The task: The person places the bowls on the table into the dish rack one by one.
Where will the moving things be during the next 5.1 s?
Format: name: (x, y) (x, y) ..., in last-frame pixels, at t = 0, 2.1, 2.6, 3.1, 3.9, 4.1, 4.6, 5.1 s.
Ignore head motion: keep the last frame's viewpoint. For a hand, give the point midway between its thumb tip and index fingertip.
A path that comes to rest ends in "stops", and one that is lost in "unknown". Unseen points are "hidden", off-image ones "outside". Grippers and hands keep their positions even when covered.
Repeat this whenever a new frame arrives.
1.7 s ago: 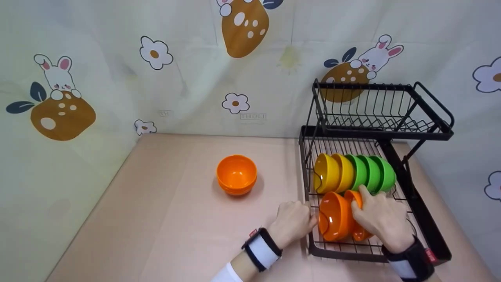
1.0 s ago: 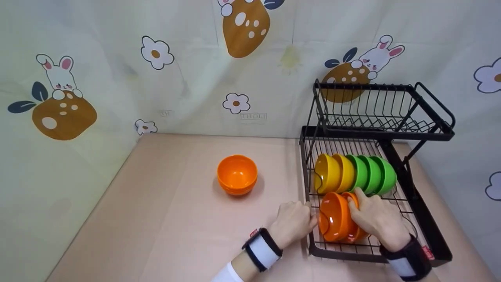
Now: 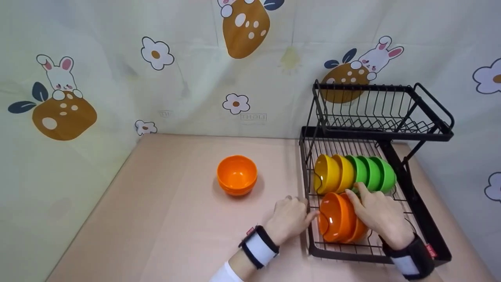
orange plastic bowl: (236, 172) hidden hidden hidden (310, 176) (316, 180) (335, 191) (340, 193)
right hand: (347, 191) (351, 186) (351, 185) (351, 184) (343, 182) (342, 182) (345, 180) (352, 178)

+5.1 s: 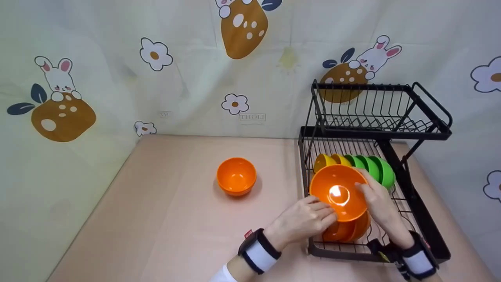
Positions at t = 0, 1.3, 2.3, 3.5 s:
orange plastic bowl: (339, 193) (379, 182) (385, 196) (369, 217)
left hand: (331, 217) (309, 209) (306, 217) (307, 214)
right hand: (351, 178) (395, 168) (393, 177) (359, 194)

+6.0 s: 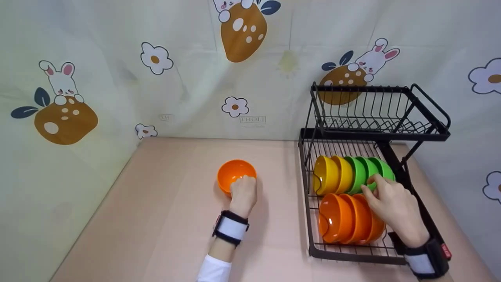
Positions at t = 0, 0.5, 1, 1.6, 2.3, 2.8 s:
orange plastic bowl: hidden hidden (240, 171) (273, 165) (319, 182) (335, 191)
right hand: (361, 190) (360, 190) (360, 189) (356, 184) (349, 182) (350, 182)

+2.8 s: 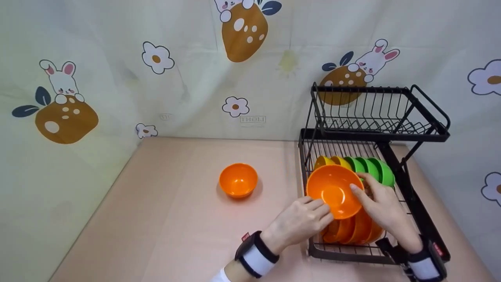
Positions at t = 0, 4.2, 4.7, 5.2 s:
orange plastic bowl: (335, 191) hidden hidden (385, 221)
left hand: (325, 217) (306, 228) stops

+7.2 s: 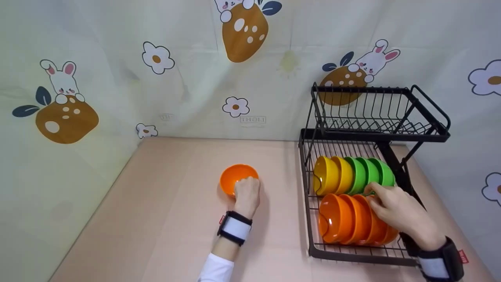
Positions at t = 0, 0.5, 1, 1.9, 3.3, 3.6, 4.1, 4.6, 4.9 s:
orange plastic bowl: hidden hidden hidden (298, 171) (344, 198) (346, 199) (358, 193) (383, 188) (396, 186)
right hand: (362, 199) (361, 199) (359, 197) (357, 189) (353, 190) (357, 186) (371, 180) (396, 176) (411, 175)

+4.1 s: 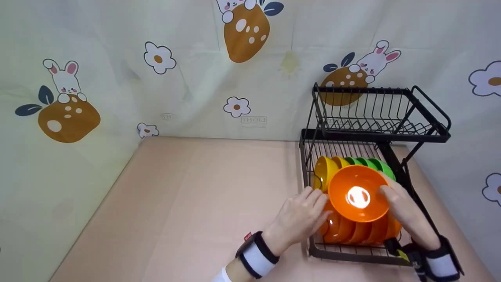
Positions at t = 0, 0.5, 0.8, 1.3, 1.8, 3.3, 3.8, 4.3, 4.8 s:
orange plastic bowl: (359, 193) (384, 188) (397, 186) (415, 188) (421, 198) hidden (400, 221) stops
left hand: (326, 207) (313, 209) (308, 220) stops
right hand: (372, 180) (397, 176) (411, 175) (435, 177) (436, 183) unknown

